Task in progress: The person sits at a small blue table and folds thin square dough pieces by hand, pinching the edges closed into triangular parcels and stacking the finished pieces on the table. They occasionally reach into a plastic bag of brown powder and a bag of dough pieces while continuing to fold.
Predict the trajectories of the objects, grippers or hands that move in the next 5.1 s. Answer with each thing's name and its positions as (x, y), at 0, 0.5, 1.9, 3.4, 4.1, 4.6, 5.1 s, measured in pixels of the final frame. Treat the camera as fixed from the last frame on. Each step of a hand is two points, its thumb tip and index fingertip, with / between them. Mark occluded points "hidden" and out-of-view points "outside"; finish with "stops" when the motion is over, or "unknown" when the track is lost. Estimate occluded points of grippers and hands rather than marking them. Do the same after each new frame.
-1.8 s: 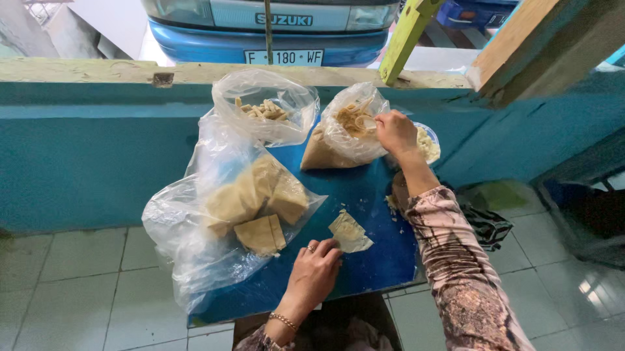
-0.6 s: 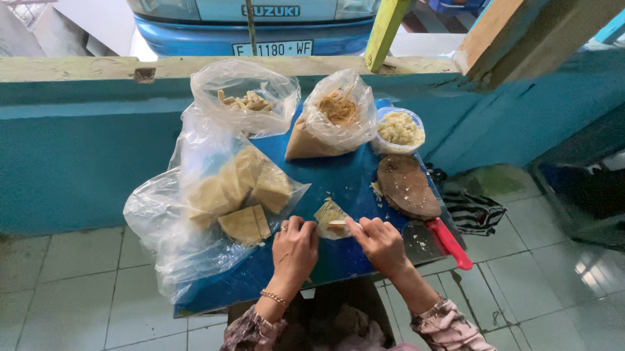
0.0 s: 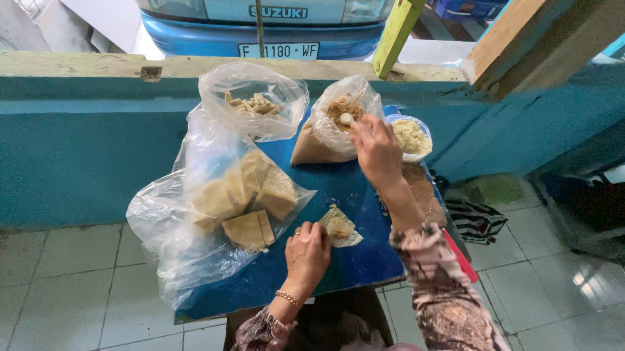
thin dough wrapper with filling: (343, 232) (342, 232) (336, 229) (341, 257) (336, 253) hidden hidden
left hand: (327, 238)/(322, 236) (335, 243)/(334, 237) (331, 230)/(330, 229) (339, 266)/(335, 266) (330, 249)/(332, 243) (329, 249)/(332, 236) (334, 252)/(336, 239)
right hand: (354, 140)/(355, 127) (352, 238)/(359, 235) (342, 237)/(340, 228) (347, 267)/(348, 262) (344, 275)/(344, 249) (356, 120)/(356, 113) (356, 130)/(364, 125)

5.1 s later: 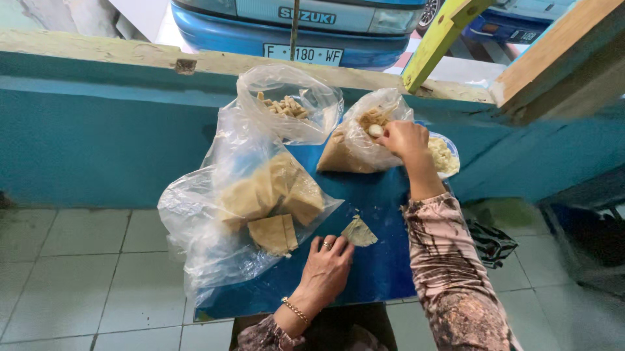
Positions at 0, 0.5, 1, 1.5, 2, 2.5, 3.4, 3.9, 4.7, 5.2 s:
small white plastic spoon: (377, 131) (368, 128) (377, 140) (358, 223) (384, 179) (376, 135) stops
left hand: (348, 261)/(350, 248) (349, 260)/(350, 241) (341, 247)/(341, 239) (345, 240)/(353, 227) (333, 231)/(331, 227) (340, 226)/(333, 222) (346, 231)/(344, 228) (348, 231)/(347, 227) (343, 245)/(343, 249) (345, 242)/(342, 241)
right hand: (378, 140)/(387, 136) (375, 125)/(376, 126) (395, 145)/(392, 147) (385, 238)/(377, 226) (404, 197)/(399, 183) (367, 226)/(374, 222) (365, 234)/(370, 225) (360, 231)/(364, 222) (352, 251)/(352, 247) (352, 253)/(352, 248)

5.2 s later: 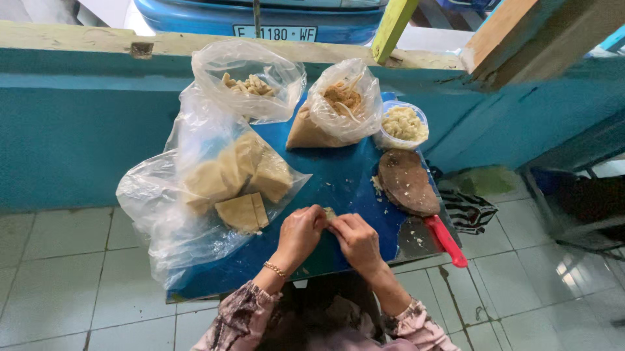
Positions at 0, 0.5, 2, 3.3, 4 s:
small bunch of dough wrappers: hidden hidden (247, 215) (317, 230) (317, 235)
left hand: (324, 220)/(321, 219) (324, 225)/(321, 227) (249, 230)/(249, 219) (311, 231)/(310, 227) (313, 238)/(311, 233)
right hand: (331, 229)/(331, 224) (335, 228)/(335, 224) (273, 85)/(274, 74) (328, 229)/(324, 225) (338, 224)/(331, 226)

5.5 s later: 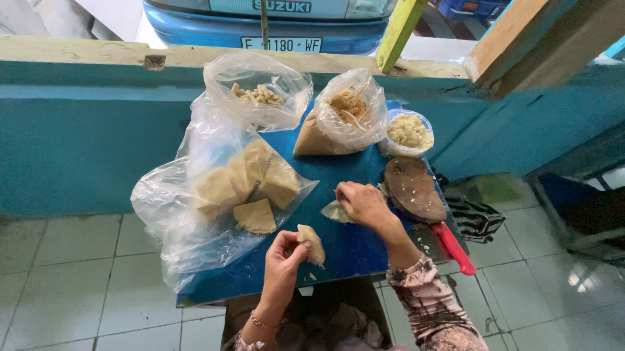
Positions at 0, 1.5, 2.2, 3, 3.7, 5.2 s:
small bunch of dough wrappers: (311, 245) (328, 241) (295, 240) (323, 249) (297, 245) (330, 254)
left hand: (307, 243)/(305, 240) (318, 238)/(323, 237) (281, 235)/(284, 233) (318, 245)/(317, 244) (295, 241)/(292, 240) (325, 253)/(321, 250)
right hand: (341, 199)/(341, 197) (337, 237)/(335, 235) (346, 223)/(341, 214) (332, 249)/(330, 245) (348, 228)/(348, 224) (337, 251)/(331, 249)

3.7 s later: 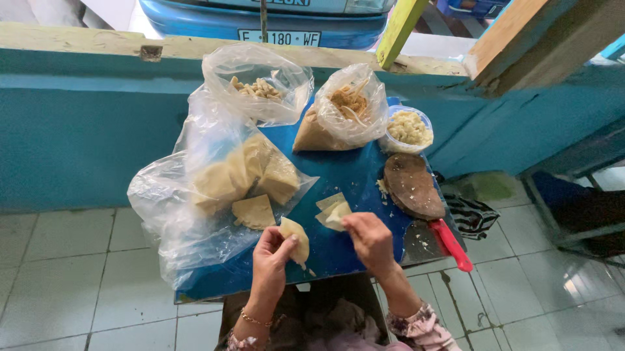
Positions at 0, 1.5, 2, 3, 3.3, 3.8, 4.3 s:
small bunch of dough wrappers: (295, 241) (328, 250) (331, 250) (294, 243) (318, 248) (323, 250) (327, 259)
left hand: (293, 237)/(290, 236) (323, 249)/(320, 247) (322, 250)/(320, 246) (291, 237)/(288, 236) (312, 245)/(313, 242) (320, 250)/(320, 245) (312, 249)/(311, 249)
right hand: (346, 224)/(347, 220) (336, 247)/(329, 245) (342, 240)/(336, 240) (337, 253)/(333, 241) (340, 250)/(340, 237) (328, 250)/(326, 243) (345, 245)/(338, 242)

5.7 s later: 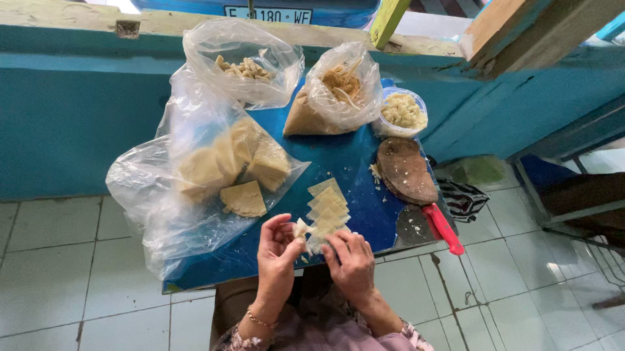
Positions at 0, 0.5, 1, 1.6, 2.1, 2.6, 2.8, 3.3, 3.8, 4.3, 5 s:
small bunch of dough wrappers: (300, 232) (327, 257) (331, 251) stops
left hand: (300, 240)/(288, 217) (324, 263)/(312, 230) (320, 255)/(315, 240) (318, 258)/(312, 260) (317, 256)/(314, 255) (316, 250)/(314, 247) (315, 248)/(313, 246) (315, 250)/(313, 248) (319, 256)/(320, 245) (321, 256)/(323, 243) (318, 236)/(314, 235)
right hand: (324, 246)/(328, 234) (341, 251)/(337, 247) (333, 241)/(337, 232) (335, 222)/(333, 215) (393, 134)/(396, 131) (390, 135)/(394, 121) (394, 134)/(401, 122) (394, 136)/(394, 122) (352, 228)/(322, 227) (344, 216)/(321, 213) (349, 203)/(322, 203)

